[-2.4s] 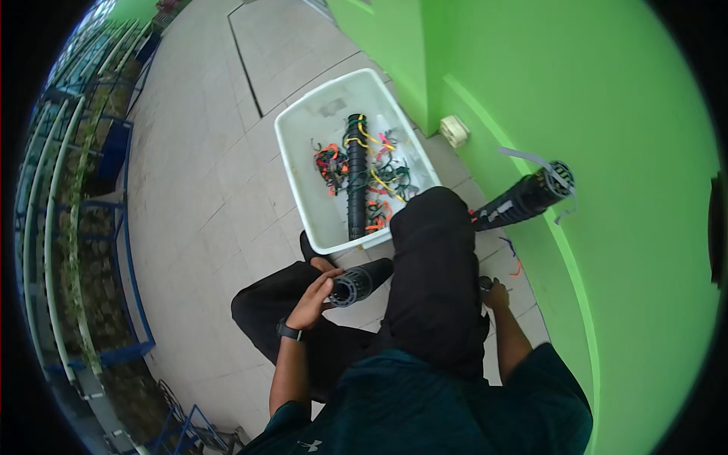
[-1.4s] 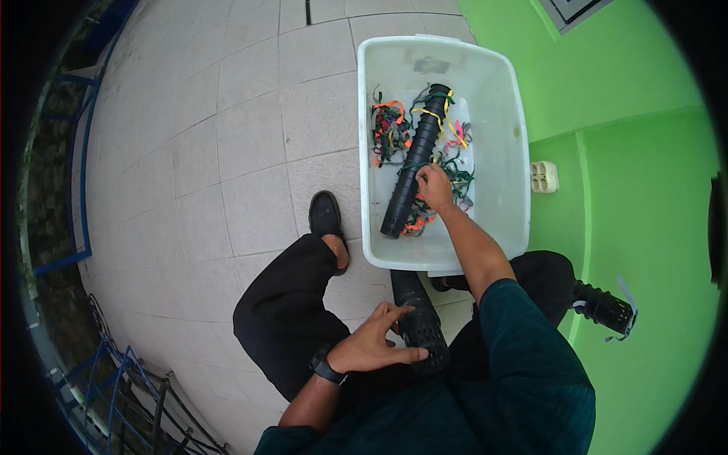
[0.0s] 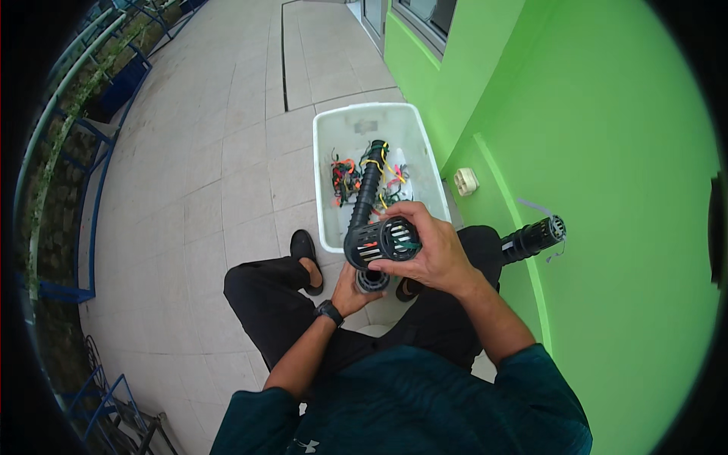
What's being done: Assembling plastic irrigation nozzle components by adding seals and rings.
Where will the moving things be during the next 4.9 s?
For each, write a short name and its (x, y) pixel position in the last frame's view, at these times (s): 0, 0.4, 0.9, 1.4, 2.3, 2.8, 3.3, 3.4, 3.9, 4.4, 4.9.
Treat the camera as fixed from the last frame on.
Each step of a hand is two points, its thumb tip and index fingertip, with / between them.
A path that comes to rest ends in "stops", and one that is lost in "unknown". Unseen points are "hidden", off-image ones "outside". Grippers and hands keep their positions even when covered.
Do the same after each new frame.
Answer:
black slotted net pot: (382, 242) (345, 249) (340, 250) (346, 252) (344, 260) (347, 271) (341, 267) (343, 267) (340, 253) stops
dark green fabric strip: (398, 237) (375, 249) (392, 233) (392, 231) (386, 241) (391, 255) (384, 249) (386, 249) (392, 232) (384, 257) (372, 262)
left hand: (383, 295)/(371, 258) (328, 252)/(340, 236) (314, 256)/(331, 229) (323, 261)/(334, 231) (334, 278)/(346, 242) (331, 291)/(346, 254) (324, 277)/(337, 250) (327, 275)/(340, 252) (319, 248)/(334, 235) (321, 252)/(332, 240) (320, 249)/(330, 240)
right hand: (376, 271)/(388, 218) (350, 281)/(368, 216) (392, 234)/(383, 224) (389, 231)/(386, 222) (383, 242)/(382, 232) (372, 276)/(364, 234) (376, 274)/(374, 264) (377, 275)/(374, 266) (404, 223)/(392, 217) (368, 261)/(364, 258) (357, 270)/(356, 267)

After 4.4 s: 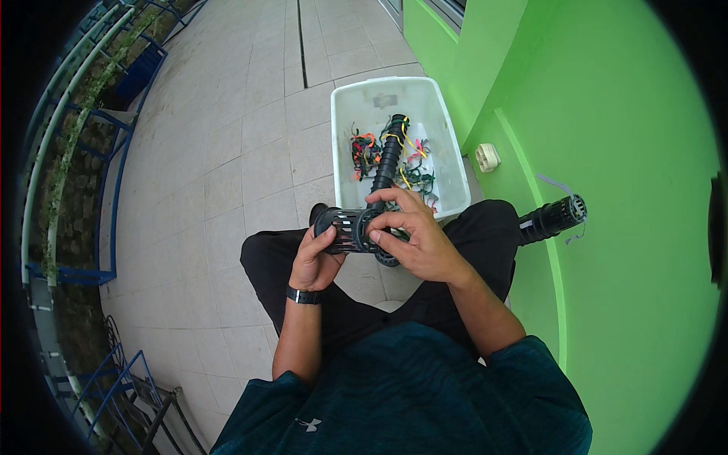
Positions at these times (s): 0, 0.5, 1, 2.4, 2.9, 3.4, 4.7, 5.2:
stack of black net pots: (388, 258) (388, 258) (388, 258) (388, 258) (388, 258) (385, 246) (393, 242) (393, 256)
black slotted net pot: (347, 231) (345, 232) (370, 211) (471, 308) hidden hidden hidden hidden
dark green fabric strip: (392, 233) (381, 238) (373, 232) (470, 306) hidden hidden hidden hidden
black slotted net pot: hidden hidden hidden (388, 249) (388, 249) (383, 246) (392, 231) (386, 245)
yellow fabric strip: hidden hidden hidden (407, 184) (407, 184) (407, 188) (391, 231) (379, 238)
left hand: (331, 228)/(343, 216) (331, 225)/(341, 217) (357, 225)/(347, 231) (345, 254)/(338, 248) (381, 238)/(378, 232) (399, 261)/(387, 246) (371, 227)/(390, 238) (389, 230)/(405, 230)
right hand: (376, 237)/(373, 234) (364, 246)/(365, 243) (366, 240)/(368, 222) (467, 316)/(481, 305) (517, 207)/(519, 201) (417, 207)/(421, 205) (376, 235)/(395, 208) (382, 257)/(378, 217)

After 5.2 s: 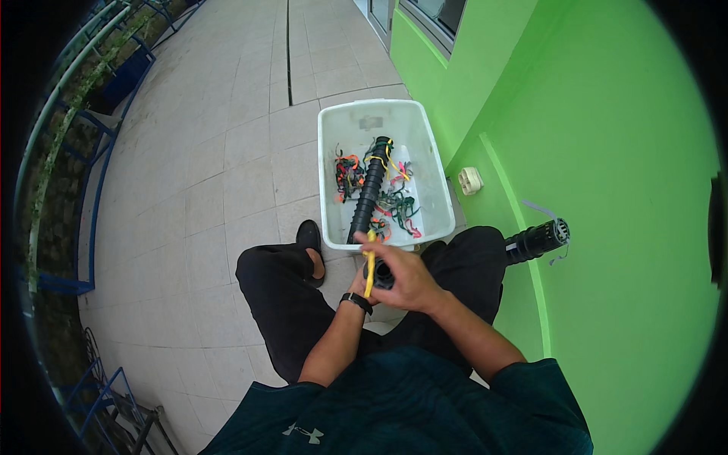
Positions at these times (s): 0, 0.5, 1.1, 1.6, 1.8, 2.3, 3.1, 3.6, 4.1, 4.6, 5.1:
black slotted net pot: (380, 273) (423, 246) (353, 248) (380, 265) (378, 262) (351, 259) (337, 260) (341, 266) (345, 266) (355, 286) (351, 280)
yellow fabric strip: (371, 265) (434, 229) (486, 260) (473, 280) (452, 277) (442, 255) (407, 244) (400, 249) (380, 255) (399, 275) (391, 264)
left hand: (375, 254)/(390, 253) (340, 258)/(356, 267) (323, 249)/(339, 235) (346, 263)/(367, 253) (345, 261)/(364, 248) (322, 264)/(343, 240) (318, 273)/(326, 243) (326, 282)/(330, 247) (333, 283)/(339, 248) (340, 307)/(352, 266) (332, 294)/(345, 261)
right hand: (373, 283)/(370, 245) (406, 246)/(446, 196) (479, 274)/(481, 263) (473, 294)/(468, 280) (453, 282)/(444, 267) (446, 249)/(443, 234) (387, 244)/(386, 242) (381, 249)/(383, 246) (382, 254)/(383, 244) (379, 291)/(371, 249) (383, 293)/(382, 283)

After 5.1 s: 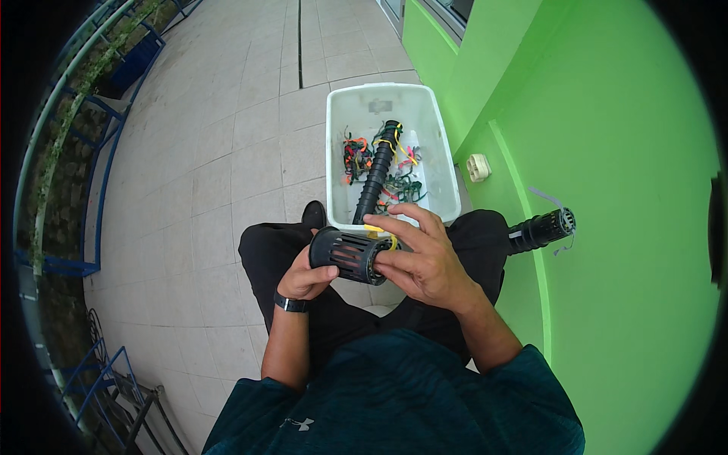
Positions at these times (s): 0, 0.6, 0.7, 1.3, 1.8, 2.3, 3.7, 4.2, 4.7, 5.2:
black slotted net pot: (350, 255) (354, 242) (353, 242) (351, 243) (346, 243) (380, 217) (466, 315) hidden hidden hidden
yellow fabric strip: (391, 240) (384, 245) (379, 248) (389, 252) (367, 253) (387, 247) (463, 314) hidden hidden hidden
left hand: (332, 269)/(347, 237) (337, 240)/(348, 226) (337, 241)/(346, 227) (336, 244)/(343, 229) (330, 245)/(339, 230) (353, 237)/(342, 225) (348, 244)/(346, 238) (374, 234)/(370, 241) (398, 269)/(386, 252) (401, 264)/(386, 255)
right hand: (382, 270)/(382, 259) (393, 245)/(389, 239) (387, 249)/(383, 242) (377, 253)/(374, 252) (369, 251)/(363, 251) (372, 251)/(382, 238) (466, 321)/(483, 312) (496, 275)/(499, 271) (393, 221)/(389, 215) (416, 172)/(414, 170)

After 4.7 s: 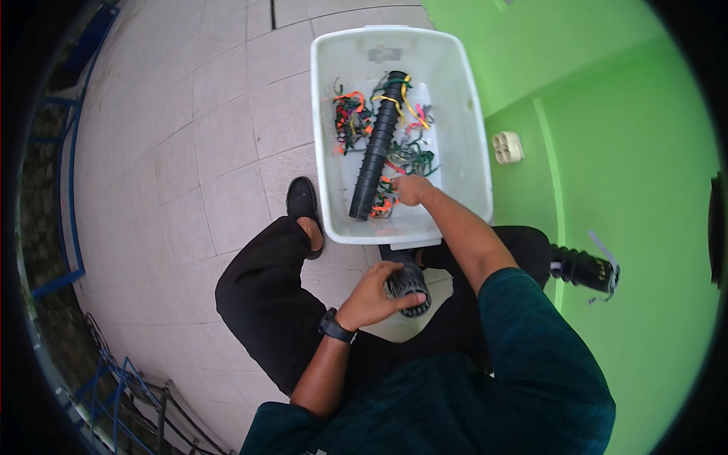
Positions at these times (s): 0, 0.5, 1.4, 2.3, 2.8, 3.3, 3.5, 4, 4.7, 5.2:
stack of black net pots: (404, 280) (409, 281) (413, 284) (418, 317) (423, 319) (409, 310) (401, 307) outside stops
grey slotted net pot: (409, 292) (416, 291) (415, 289) (422, 318) (434, 299) (505, 311) (490, 311) (407, 346) (384, 339) (389, 344)
grey fabric strip: hidden (428, 152) (476, 216) (492, 290) (460, 283) (517, 304) (499, 300) (434, 343) (471, 323) (450, 334)
orange fabric strip: hidden hidden (455, 278) (360, 233) (368, 229) stops
left hand: (420, 301)/(401, 267) (423, 296)/(398, 263) (409, 273)/(396, 254) (366, 207)/(350, 194) (422, 287)/(408, 248) (408, 290)/(394, 256) (399, 291)/(383, 254) (368, 316)/(381, 290) (353, 336)/(356, 298) (362, 343)/(364, 299)
right hand: (399, 199)/(394, 189) (437, 152)/(434, 149) (489, 206)/(475, 211) (440, 312)/(456, 263) (420, 300)/(453, 273) (487, 311)/(528, 270) (472, 307)/(514, 266) (407, 361)/(442, 292) (457, 328)/(459, 315) (444, 338)/(449, 332)

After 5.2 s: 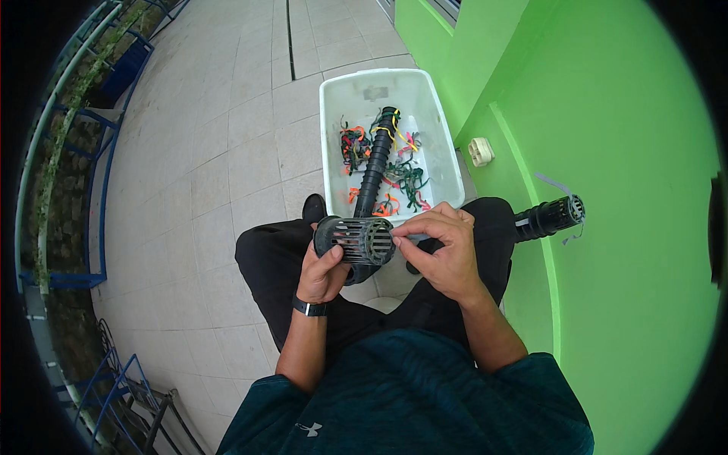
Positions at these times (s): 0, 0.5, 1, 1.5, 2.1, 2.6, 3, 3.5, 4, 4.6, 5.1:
grey slotted net pot: (355, 241) (360, 246) (363, 245) (368, 246) (370, 250) (361, 239) (351, 236) (342, 234) (336, 234) (371, 209) (416, 210)
grey fabric strip: (404, 235) (420, 233) (416, 234) (413, 236) (409, 239) (398, 239) (390, 236) (389, 243) (365, 238) (380, 241) (371, 217)
left hand: (337, 250)/(342, 224) (346, 260)/(356, 228) (349, 258)/(359, 226) (356, 267)/(370, 231) (354, 272)/(366, 231) (343, 246)/(355, 226) (330, 238)/(345, 220) (327, 245)/(333, 220) (324, 247)/(326, 224) (350, 234)/(337, 228) (317, 220)/(316, 221)
right hand: (400, 242)/(401, 232) (405, 233)/(409, 224) (408, 228)/(408, 215) (403, 244)/(406, 217) (397, 245)/(407, 220) (407, 242)/(402, 236) (400, 231)/(394, 227) (369, 237)/(368, 235) (363, 237)/(347, 241) (363, 245)/(371, 229) (402, 232)/(442, 193)

